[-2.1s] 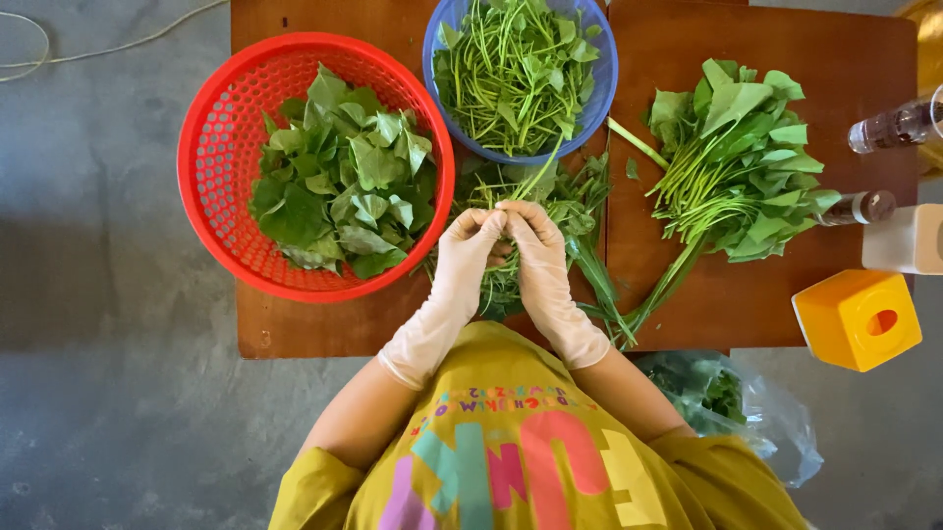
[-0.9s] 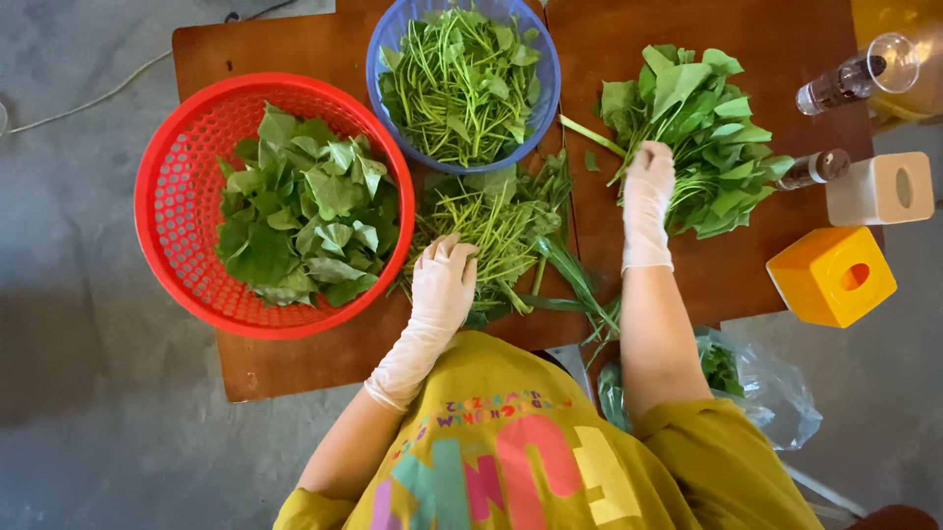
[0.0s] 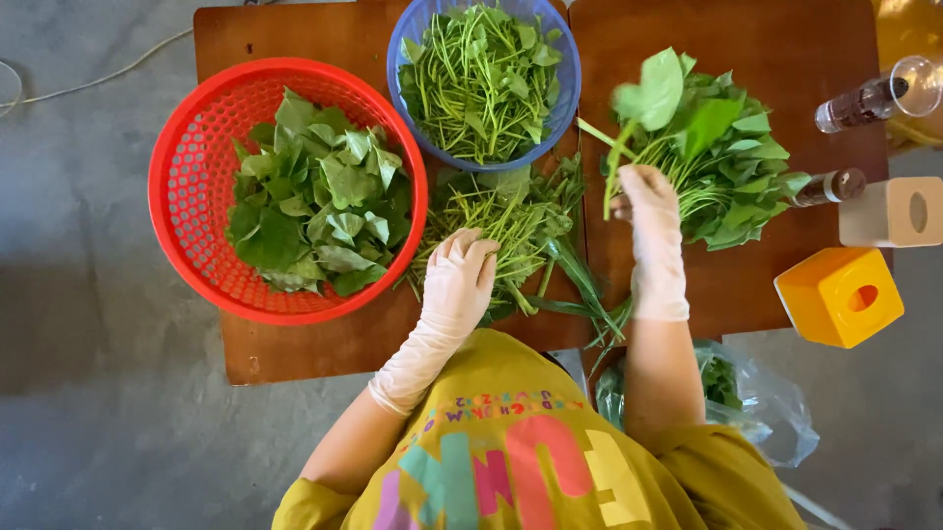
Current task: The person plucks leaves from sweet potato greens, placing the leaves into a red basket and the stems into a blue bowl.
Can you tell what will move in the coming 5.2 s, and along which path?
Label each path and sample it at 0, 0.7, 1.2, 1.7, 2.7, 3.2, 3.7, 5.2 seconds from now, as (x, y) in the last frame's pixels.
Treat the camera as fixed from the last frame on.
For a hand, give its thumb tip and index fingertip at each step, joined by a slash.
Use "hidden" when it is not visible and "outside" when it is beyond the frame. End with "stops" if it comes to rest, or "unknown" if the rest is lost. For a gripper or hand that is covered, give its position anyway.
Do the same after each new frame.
sweet potato sprig with broad leaves: (639, 125) (484, 158) (496, 164) (496, 167) (491, 163) (492, 168) (505, 177) (325, 235)
left hand: (492, 259)/(491, 245) (480, 235)/(482, 212) (477, 234)/(469, 217) (476, 236)/(465, 219) (475, 240)/(472, 226) (474, 242)/(474, 228) (480, 244)/(471, 226) (324, 288)/(336, 279)
right hand: (624, 177)/(619, 180) (514, 237)/(513, 221) (528, 218)/(526, 208) (569, 210)/(556, 197) (530, 220)/(528, 212) (553, 189)/(557, 162) (545, 188)/(543, 179) (420, 156)/(405, 149)

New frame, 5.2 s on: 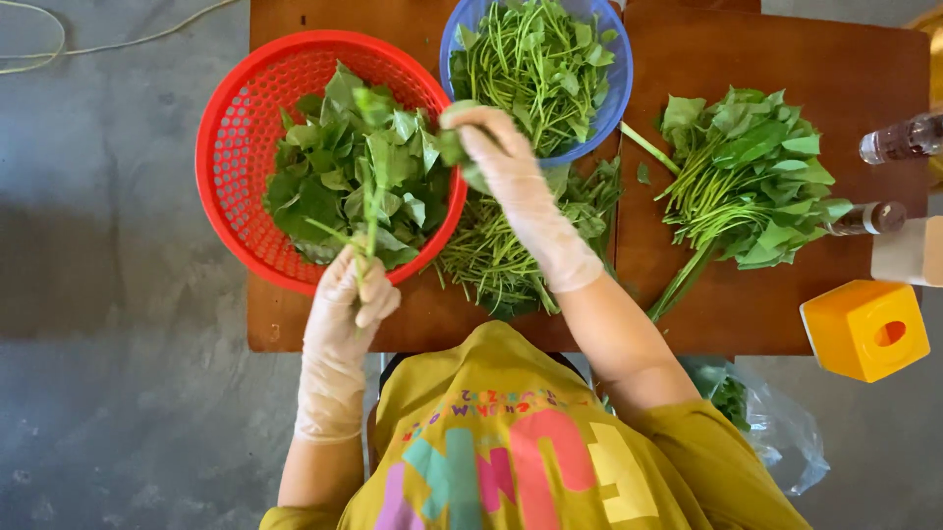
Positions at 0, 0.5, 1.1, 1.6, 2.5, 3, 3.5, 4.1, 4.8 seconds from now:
sweet potato sprig with broad leaves: (370, 199) (392, 190) (487, 198) (509, 214) hidden hidden hidden hidden hidden
leafy sweet potato sprig: hidden hidden hidden hidden hidden (696, 153) (671, 152) (572, 142) (509, 147)
left hand: (354, 257)/(366, 250) (374, 237)/(387, 232) (461, 230)/(462, 223) (502, 212)/(501, 212) (493, 235)/(495, 218) (493, 239)/(499, 223) (494, 241)/(500, 226) (536, 232)/(537, 214) (514, 228)/(513, 224)
right hand: (462, 135)/(448, 127) (433, 158)/(427, 135) (487, 214)/(477, 203) (516, 204)/(511, 203) (579, 162)/(569, 141) (660, 176)/(680, 180) (634, 201)/(642, 205) (540, 248)/(552, 243) (556, 229)/(564, 212)

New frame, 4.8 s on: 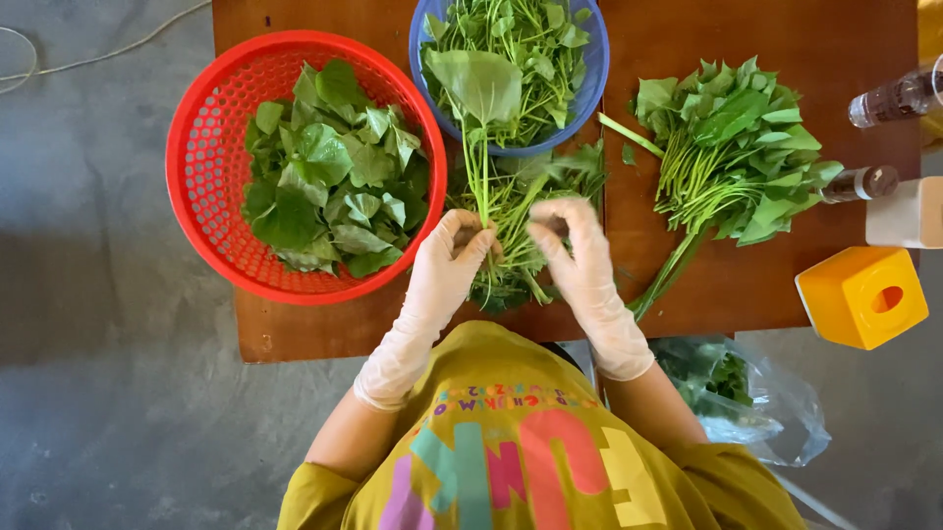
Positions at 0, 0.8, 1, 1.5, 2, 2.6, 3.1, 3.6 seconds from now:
leafy sweet potato sprig: (477, 155) (483, 168) (477, 168) (505, 180) (502, 187) (532, 185) (538, 196) (535, 206)
left hand: (491, 234)/(489, 229) (459, 221)/(481, 230) (459, 218)/(476, 230) (496, 239)/(491, 245) (482, 235)/(485, 243) (502, 245)/(495, 235) (503, 251)/(492, 235) (486, 239)/(484, 228)
right hand: (533, 231)/(538, 214) (541, 214)/(531, 207) (536, 224)/(529, 214) (577, 195)/(571, 188) (531, 215)/(531, 200) (559, 193)/(554, 192) (563, 195)/(555, 175) (577, 182)/(571, 177)

